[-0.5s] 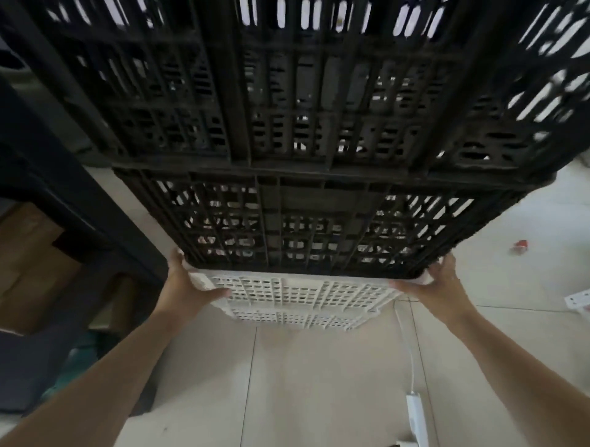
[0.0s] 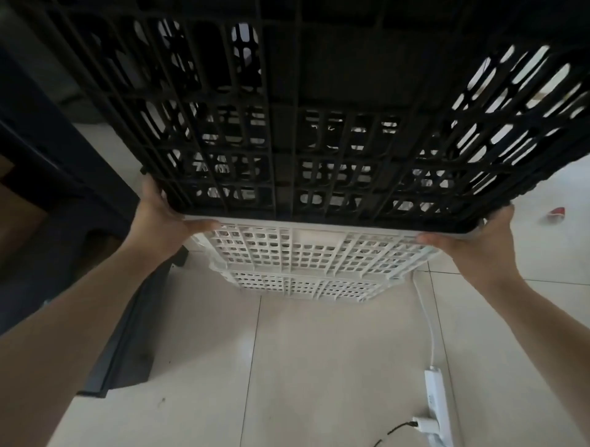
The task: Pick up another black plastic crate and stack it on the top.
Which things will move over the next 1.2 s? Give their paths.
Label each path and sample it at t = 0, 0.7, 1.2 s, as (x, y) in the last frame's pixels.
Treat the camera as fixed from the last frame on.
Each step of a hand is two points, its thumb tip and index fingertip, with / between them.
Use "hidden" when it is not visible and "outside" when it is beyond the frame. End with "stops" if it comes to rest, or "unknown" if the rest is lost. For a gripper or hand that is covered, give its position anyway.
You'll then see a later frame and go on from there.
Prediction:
left hand: (222, 227)/(177, 166) (226, 258)/(162, 214) (244, 273)/(213, 249)
right hand: (417, 238)/(472, 197) (396, 258)/(475, 237) (357, 285)/(405, 255)

